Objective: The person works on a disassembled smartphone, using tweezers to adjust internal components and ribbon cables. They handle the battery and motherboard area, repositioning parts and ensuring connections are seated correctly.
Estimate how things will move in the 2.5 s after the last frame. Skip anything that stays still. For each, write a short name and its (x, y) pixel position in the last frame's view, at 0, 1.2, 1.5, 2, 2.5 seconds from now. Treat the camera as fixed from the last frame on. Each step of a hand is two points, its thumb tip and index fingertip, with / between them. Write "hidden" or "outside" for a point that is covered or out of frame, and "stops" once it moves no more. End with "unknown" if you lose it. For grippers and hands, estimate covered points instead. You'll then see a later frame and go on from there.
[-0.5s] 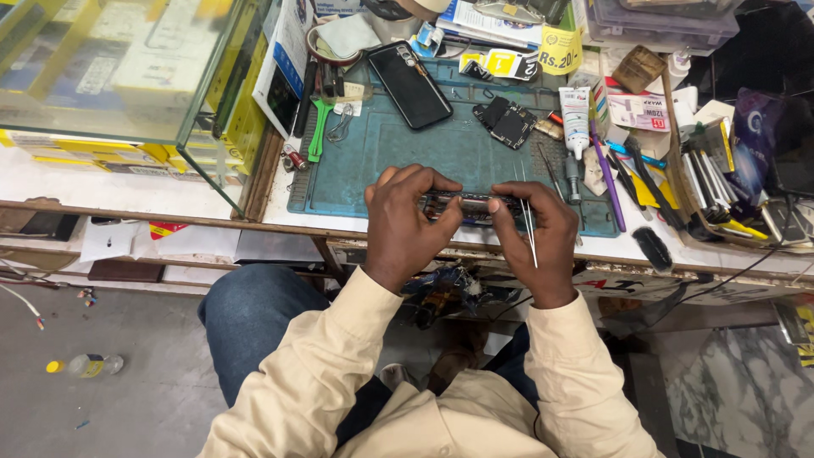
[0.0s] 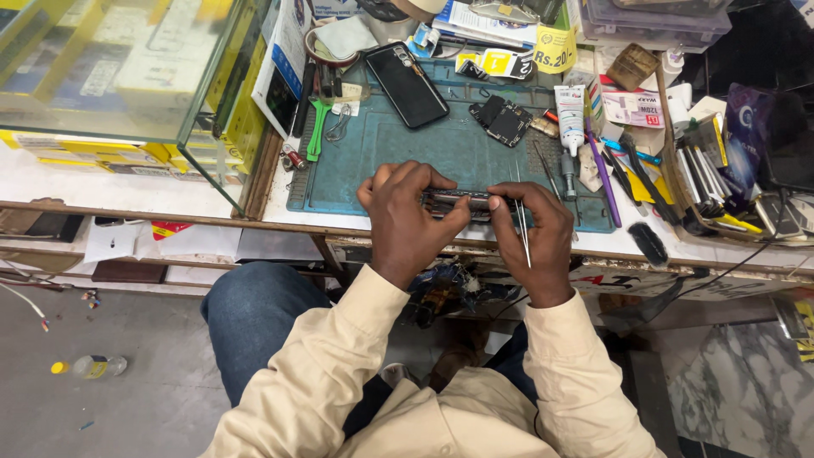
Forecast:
metal tweezers: (524, 233) (547, 224) (548, 226) (540, 226) (541, 222)
left hand: (465, 204)/(445, 195) (481, 203)/(446, 193) stops
right hand: (495, 197)/(496, 190) (511, 195)/(500, 183) (515, 197)/(505, 182) (505, 200)/(501, 191) (503, 199)/(502, 189)

